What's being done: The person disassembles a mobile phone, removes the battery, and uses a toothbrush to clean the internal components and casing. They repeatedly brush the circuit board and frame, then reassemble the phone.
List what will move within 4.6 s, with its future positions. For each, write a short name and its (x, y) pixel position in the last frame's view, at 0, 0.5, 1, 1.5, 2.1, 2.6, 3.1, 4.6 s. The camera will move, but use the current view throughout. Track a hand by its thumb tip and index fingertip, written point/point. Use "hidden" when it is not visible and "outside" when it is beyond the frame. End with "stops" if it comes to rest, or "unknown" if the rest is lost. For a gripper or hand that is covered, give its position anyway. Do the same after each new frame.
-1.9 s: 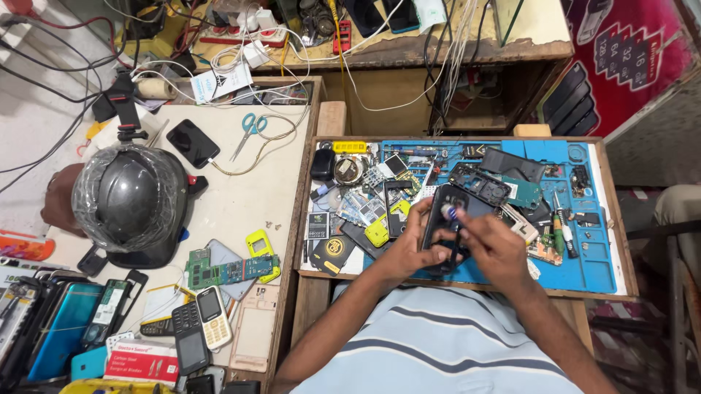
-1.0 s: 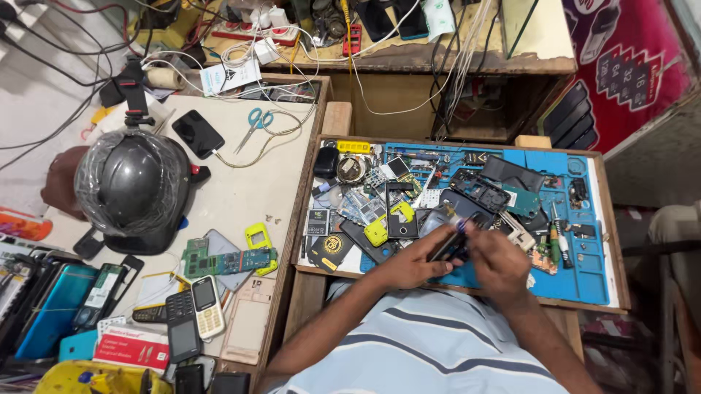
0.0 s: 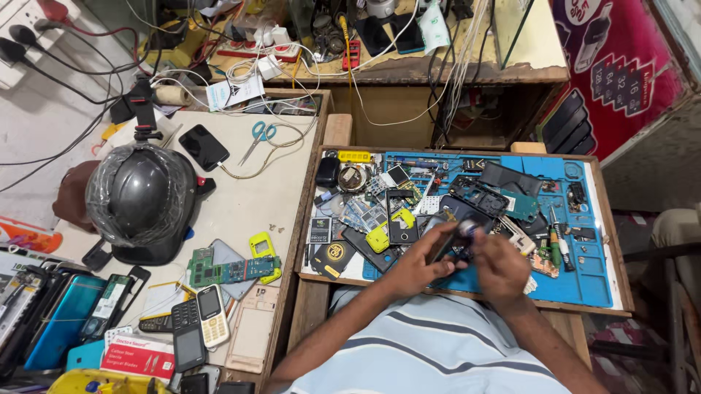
black plastic phone frame: (451, 241) (451, 240) (439, 241) (442, 236) (438, 241) (439, 238) (437, 225) (435, 222)
pink and blue toothbrush: (476, 240) (477, 229) (462, 236) (465, 233) (485, 224) (461, 247) (461, 237) (439, 239)
left hand: (454, 267)/(458, 226) (447, 252)/(445, 222) (444, 247)/(441, 222) (443, 239)/(440, 219) (433, 230)/(437, 228) (436, 230)/(433, 208) (403, 221)/(448, 187) (411, 216)/(439, 193)
right hand: (475, 242)/(474, 228) (473, 236)/(473, 239) (465, 245)/(463, 227) (461, 242)/(461, 223) (479, 234)/(482, 214) (456, 255)/(466, 226) (455, 250)/(452, 235) (445, 247)/(436, 228)

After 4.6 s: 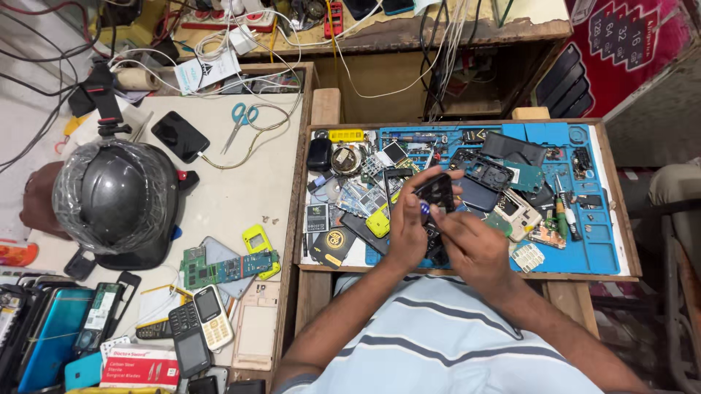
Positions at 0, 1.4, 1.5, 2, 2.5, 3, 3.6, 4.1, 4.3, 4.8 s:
black plastic phone frame: (435, 202) (436, 211) (437, 216) (440, 216) (443, 211) (442, 215) (439, 216) (443, 218) (441, 218) (436, 211)
pink and blue toothbrush: (439, 220) (445, 225) (458, 210) (460, 212) (463, 212) (459, 215) (443, 235) (455, 222) (453, 223) (449, 223)
left hand: (410, 199)/(438, 171) (407, 206)/(430, 197) (409, 207)/(429, 198) (416, 209)/(435, 198) (419, 209)/(440, 197) (424, 217)/(435, 199) (416, 213)/(436, 194) (419, 214)/(437, 200) (420, 213)/(436, 200) (401, 203)/(429, 189)
right hand: (445, 227)/(436, 208) (449, 235)/(442, 216) (458, 221)/(452, 205) (459, 218)/(458, 206) (461, 217)/(462, 217) (460, 224)/(459, 223) (450, 241)/(443, 227) (460, 228)/(456, 223) (453, 233)/(449, 213) (452, 229)/(444, 214)

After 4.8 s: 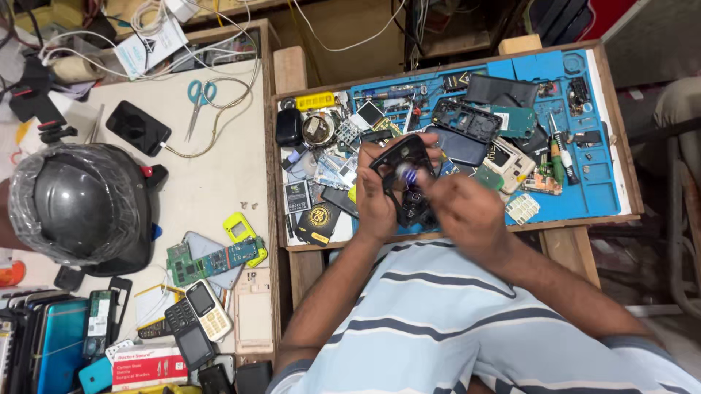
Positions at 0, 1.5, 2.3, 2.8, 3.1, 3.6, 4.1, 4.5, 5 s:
pink and blue toothbrush: (425, 186) (423, 183) (422, 177) (418, 182) (421, 184) (422, 171) (427, 172) (422, 183) (445, 146)
left hand: (366, 175)/(398, 152) (394, 186)/(400, 164) (395, 185)/(407, 157) (393, 187)/(402, 153) (391, 189)/(405, 158) (403, 195)/(407, 157) (396, 199)/(399, 161) (389, 195)/(403, 160) (373, 162)/(399, 150)
right hand: (429, 192)/(418, 178) (428, 195)/(418, 175) (427, 191)/(420, 171) (421, 194)/(413, 170) (423, 193)/(416, 171) (425, 184)/(420, 164) (429, 186)/(422, 174) (435, 187)/(423, 172) (456, 160)/(440, 140)

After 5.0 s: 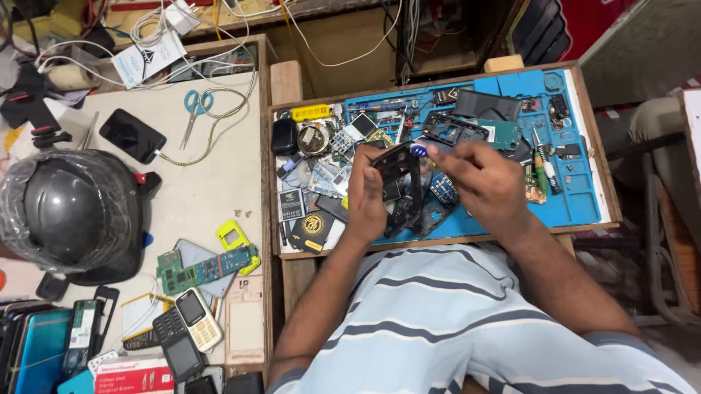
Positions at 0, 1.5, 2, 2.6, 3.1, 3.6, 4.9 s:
black plastic phone frame: (399, 182) (360, 170) (369, 174) (436, 176) (455, 182) (433, 173) (416, 161)
pink and blue toothbrush: (436, 158) (407, 217) (438, 190) (486, 192) (513, 176) (479, 161) (446, 172)
left hand: (368, 171)/(393, 161) (297, 179)/(359, 116) (303, 186)/(360, 127) (376, 186)/(404, 128) (401, 176)/(452, 157) (385, 173)/(423, 152) (361, 171)/(396, 150)
right hand: (446, 171)/(431, 151) (424, 226)/(403, 208) (443, 203)/(439, 198) (470, 182)/(463, 177) (486, 172)/(487, 148) (485, 179)/(475, 147) (456, 192)/(436, 166)

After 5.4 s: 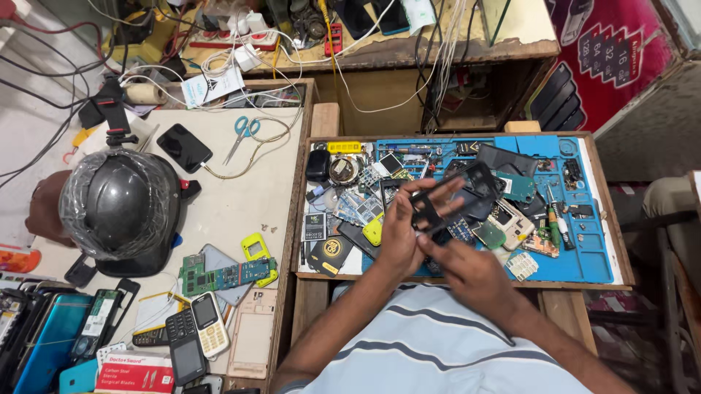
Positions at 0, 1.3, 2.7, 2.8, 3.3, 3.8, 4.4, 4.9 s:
black plastic phone frame: (455, 199) (446, 193) (451, 189) (446, 187) (447, 189) (441, 188) stops
pink and blue toothbrush: (432, 245) (453, 221) (433, 238) (468, 208) (450, 225) (455, 220) (470, 206) (499, 209)
left hand: (398, 196)/(431, 184) (394, 202)/(424, 181) (399, 202)/(427, 180) (398, 206)/(425, 180) (406, 211)/(427, 180) (401, 210)/(423, 179) (398, 203)/(422, 176) (390, 185)/(414, 174)
right hand: (450, 262)/(426, 239) (463, 242)/(449, 221) (456, 249)/(433, 228) (476, 220)/(462, 210) (465, 251)/(448, 228) (462, 241)/(445, 211) (471, 229)/(462, 203) (506, 226)/(495, 204)

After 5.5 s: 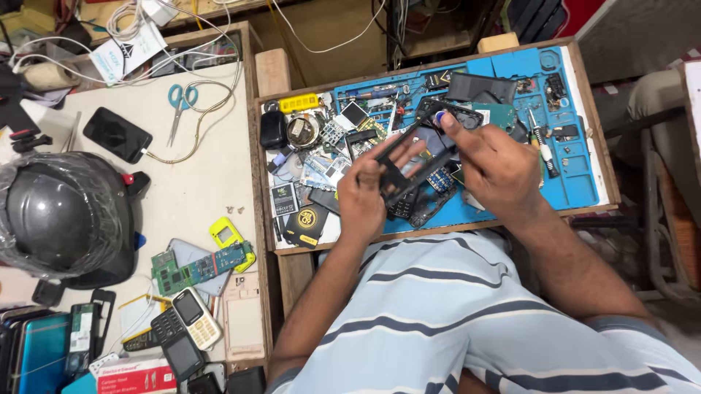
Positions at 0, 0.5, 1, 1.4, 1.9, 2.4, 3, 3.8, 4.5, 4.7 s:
black plastic phone frame: (422, 149) (409, 164) (404, 167) (403, 156) (407, 148) (390, 144) (403, 180) (400, 180) stops
pink and blue toothbrush: (455, 130) (445, 141) (455, 144) (435, 164) (398, 179) (405, 176) (499, 134) (449, 141) (451, 147) (449, 151)
left hand: (368, 161)/(397, 135) (362, 166)/(387, 146) (372, 167)/(395, 150) (358, 164)/(389, 141) (353, 169)/(397, 134) (338, 168)/(373, 132) (384, 163)/(392, 159) (375, 163)/(371, 155) stops
right hand: (468, 142)/(448, 115) (465, 159)/(437, 131) (456, 156)/(441, 131) (436, 184)/(430, 166) (406, 201)/(384, 175) (420, 188)/(398, 164) (502, 133)/(501, 99) (452, 164)/(462, 118) (446, 180)/(438, 145) (451, 179)/(438, 149)

